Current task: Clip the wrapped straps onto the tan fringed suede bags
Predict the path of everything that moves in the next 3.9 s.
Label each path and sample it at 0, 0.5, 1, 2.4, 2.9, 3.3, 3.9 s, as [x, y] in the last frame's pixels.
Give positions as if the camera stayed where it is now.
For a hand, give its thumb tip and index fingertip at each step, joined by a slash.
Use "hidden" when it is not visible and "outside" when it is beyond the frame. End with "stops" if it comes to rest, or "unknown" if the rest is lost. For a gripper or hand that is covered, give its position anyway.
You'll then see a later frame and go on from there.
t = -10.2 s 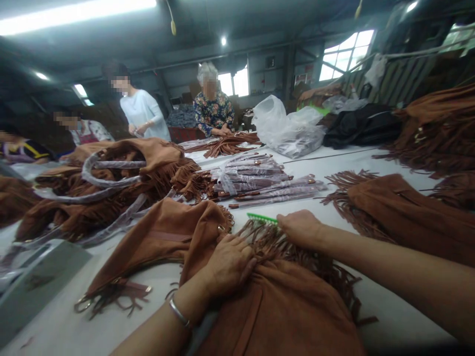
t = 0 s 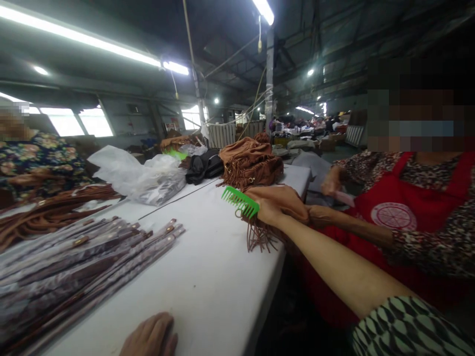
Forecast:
green wide-tooth comb: hidden [147, 302] [160, 274] [255, 233] [283, 236] [298, 299] [215, 266]
tan fringed suede bag: hidden [209, 279] hidden [185, 308] [183, 290] [195, 295] outside

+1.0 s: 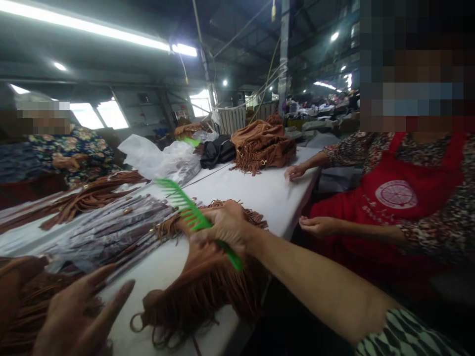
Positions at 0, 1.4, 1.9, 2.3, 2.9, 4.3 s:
green wide-tooth comb: [199, 222] [268, 207] [293, 210] [304, 254] [235, 228] [206, 251]
tan fringed suede bag: [208, 272] [217, 247] [215, 235] [223, 242] [191, 316] [155, 335]
right hand: [193, 242]/[197, 235] [264, 211]/[266, 207] [283, 206]/[284, 212] [299, 234]/[299, 239] [252, 241]/[241, 233] [231, 259]/[211, 237]

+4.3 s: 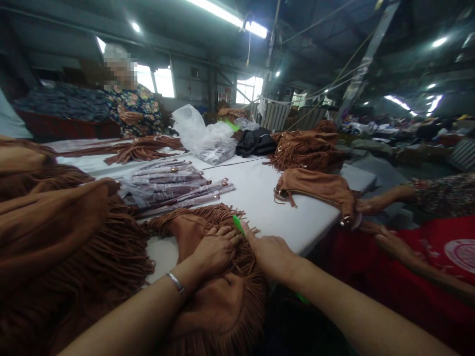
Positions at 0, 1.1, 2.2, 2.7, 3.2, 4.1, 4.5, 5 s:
green wide-tooth comb: [241, 227] [272, 198] [245, 195] [255, 190] [243, 213] [272, 224] [274, 224] [276, 225]
tan fringed suede bag: [212, 272] [215, 262] [221, 251] [222, 257] [222, 263] [217, 272] [219, 268] [225, 261]
left hand: [237, 250]/[244, 238] [236, 249]/[244, 236] [238, 222]/[234, 202] unknown
right hand: [263, 242]/[247, 218] [278, 201]/[268, 191] [259, 201]/[253, 200] [262, 198]/[259, 197] [257, 222]/[252, 219] [265, 217]/[265, 223] [268, 216]/[267, 223] [270, 217]/[269, 225]

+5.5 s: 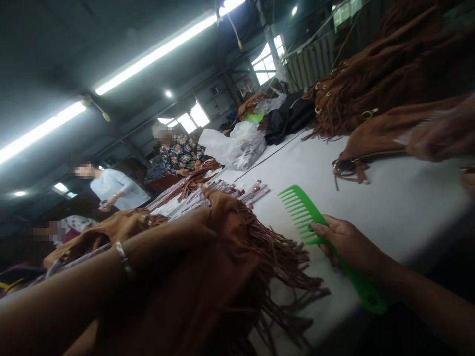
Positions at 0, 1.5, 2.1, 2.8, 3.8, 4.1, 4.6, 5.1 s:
green wide-tooth comb: [323, 235] [336, 230] [227, 251] [314, 207] [282, 204] [233, 242] [242, 222] [289, 207]
tan fringed suede bag: [215, 277] hidden [246, 308] [250, 326] [249, 322] [252, 310] [249, 317] [250, 320]
right hand: [309, 225]/[314, 234] [326, 217]/[328, 224] [254, 256]/[231, 243] [309, 203]/[294, 187] [290, 209]/[269, 191] [242, 253]/[228, 240] [271, 233]/[247, 219] [292, 206]/[278, 195]

